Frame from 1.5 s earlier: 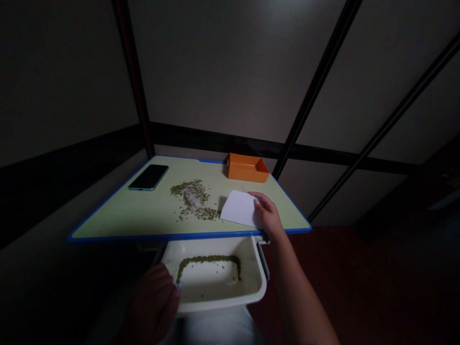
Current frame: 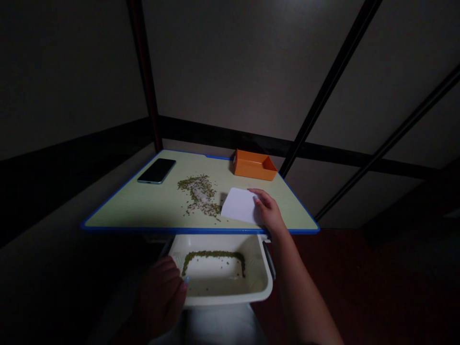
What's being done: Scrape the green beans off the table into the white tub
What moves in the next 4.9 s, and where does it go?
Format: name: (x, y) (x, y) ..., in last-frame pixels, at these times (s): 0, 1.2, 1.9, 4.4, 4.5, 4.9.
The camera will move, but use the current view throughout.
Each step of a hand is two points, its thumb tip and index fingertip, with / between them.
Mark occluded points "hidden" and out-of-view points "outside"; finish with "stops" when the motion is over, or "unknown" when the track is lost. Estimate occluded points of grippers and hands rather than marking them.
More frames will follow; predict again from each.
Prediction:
white plastic scraper: (240, 205) (237, 209) (229, 210) (255, 202) stops
left hand: (184, 279)/(183, 297) (184, 280)/(183, 297) (184, 281)/(182, 298) (179, 276)/(185, 282) (177, 277)/(184, 285) (177, 278)/(185, 287)
right hand: (254, 199)/(249, 192) (251, 200)/(245, 193) (242, 202)/(236, 194) (271, 197)/(271, 203) stops

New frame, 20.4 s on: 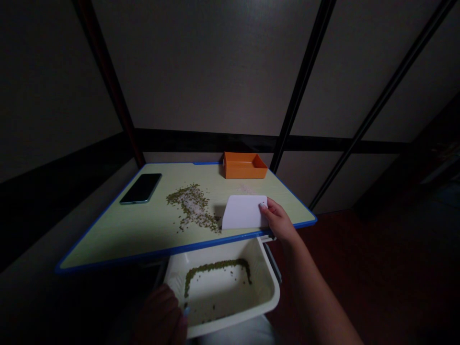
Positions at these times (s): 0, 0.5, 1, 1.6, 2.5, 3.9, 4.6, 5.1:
white plastic scraper: (244, 212) (247, 208) (247, 209) (246, 212) (242, 217) (235, 251) (238, 245) (241, 245)
right hand: (260, 205)/(253, 203) (262, 202)/(257, 203) (261, 203)/(257, 204) (261, 204)/(257, 207) (256, 209)/(251, 209) (260, 259)/(245, 254) (265, 261)/(246, 251) (265, 261)/(249, 250)

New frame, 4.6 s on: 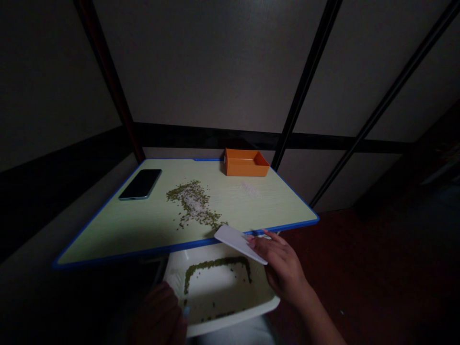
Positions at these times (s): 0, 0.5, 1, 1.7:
white plastic scraper: (239, 243) (242, 244) (239, 242) (242, 224)
right hand: (267, 260)/(247, 250) (266, 259)/(250, 249) (265, 259)/(247, 248) (266, 239)/(249, 227)

